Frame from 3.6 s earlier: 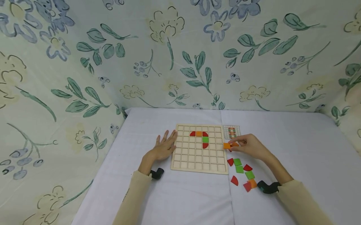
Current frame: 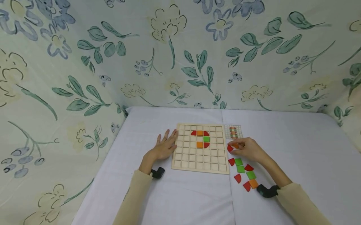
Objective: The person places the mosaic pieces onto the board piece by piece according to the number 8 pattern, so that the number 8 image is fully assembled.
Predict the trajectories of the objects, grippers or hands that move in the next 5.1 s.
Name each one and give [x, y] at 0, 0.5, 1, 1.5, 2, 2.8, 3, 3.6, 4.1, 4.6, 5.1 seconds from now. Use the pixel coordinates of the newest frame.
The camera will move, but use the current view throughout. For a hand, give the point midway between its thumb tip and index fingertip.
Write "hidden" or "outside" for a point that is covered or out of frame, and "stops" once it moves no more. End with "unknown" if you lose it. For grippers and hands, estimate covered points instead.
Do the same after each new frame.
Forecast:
green square tile: [238, 162] [238, 162] [238, 162] [238, 161] [239, 157] [220, 145] [209, 140] [195, 139] stops
right hand: [234, 149] [241, 145] [241, 148] [242, 161] [245, 157] [226, 145] [216, 141] [200, 139] [198, 139] [197, 139] [203, 138]

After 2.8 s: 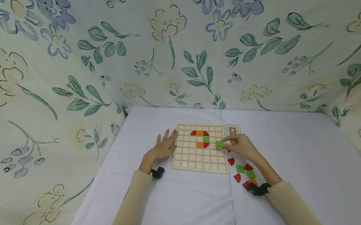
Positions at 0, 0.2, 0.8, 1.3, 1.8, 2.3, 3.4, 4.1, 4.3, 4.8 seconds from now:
green square tile: [219, 144] [209, 140] [195, 139] stops
right hand: [226, 145] [216, 141] [200, 139] [198, 139] [197, 139] [202, 137] [235, 149] [237, 151] [236, 152] [236, 149]

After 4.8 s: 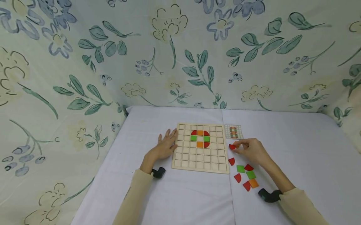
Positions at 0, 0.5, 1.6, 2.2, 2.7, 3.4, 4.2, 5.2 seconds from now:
red quarter-circle tile: [232, 147] [211, 145] [193, 144] stops
right hand: [237, 149] [215, 147] [197, 145] [198, 144] [218, 139] [241, 150] [237, 162] [236, 158]

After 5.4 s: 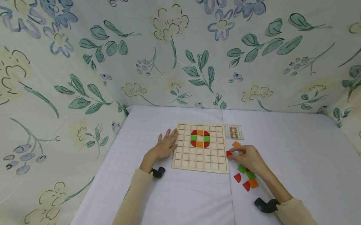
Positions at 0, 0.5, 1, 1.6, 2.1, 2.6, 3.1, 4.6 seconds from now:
red quarter-circle tile: [229, 153] [211, 152] [208, 151] stops
orange square tile: [236, 144] [236, 144] [236, 144] [236, 144] [236, 144] [236, 144] [234, 148] [201, 150]
right hand: [231, 155] [213, 153] [211, 152] [210, 153] [231, 145] [243, 147] [240, 150] [205, 152]

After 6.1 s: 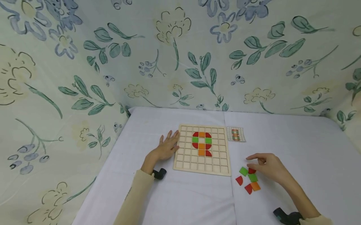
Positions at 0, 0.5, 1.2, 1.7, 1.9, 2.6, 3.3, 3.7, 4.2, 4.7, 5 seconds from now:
red quarter-circle tile: [252, 171] [251, 169] [250, 164] [249, 162] [249, 161] [250, 163] [240, 157] [217, 150] [201, 151] [196, 152] [195, 152]
right hand: [250, 164] [256, 170] [254, 166] [253, 163] [254, 164] [254, 164] [244, 158] [223, 151] [204, 152] [200, 153] [199, 153]

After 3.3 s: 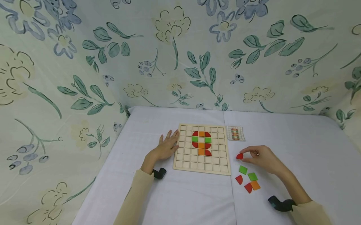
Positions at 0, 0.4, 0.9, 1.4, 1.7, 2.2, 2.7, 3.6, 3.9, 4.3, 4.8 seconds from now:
red quarter-circle tile: [240, 156] [217, 149] [201, 151] [196, 151] stops
green square tile: [243, 169] [243, 169] [243, 169] [243, 169] [243, 169] [243, 169] [243, 169] [243, 170] [242, 166] [242, 163] [223, 159]
right hand: [244, 157] [223, 150] [204, 152] [199, 152] [199, 153] [198, 152] [221, 152] [247, 173] [247, 169] [247, 165] [227, 161]

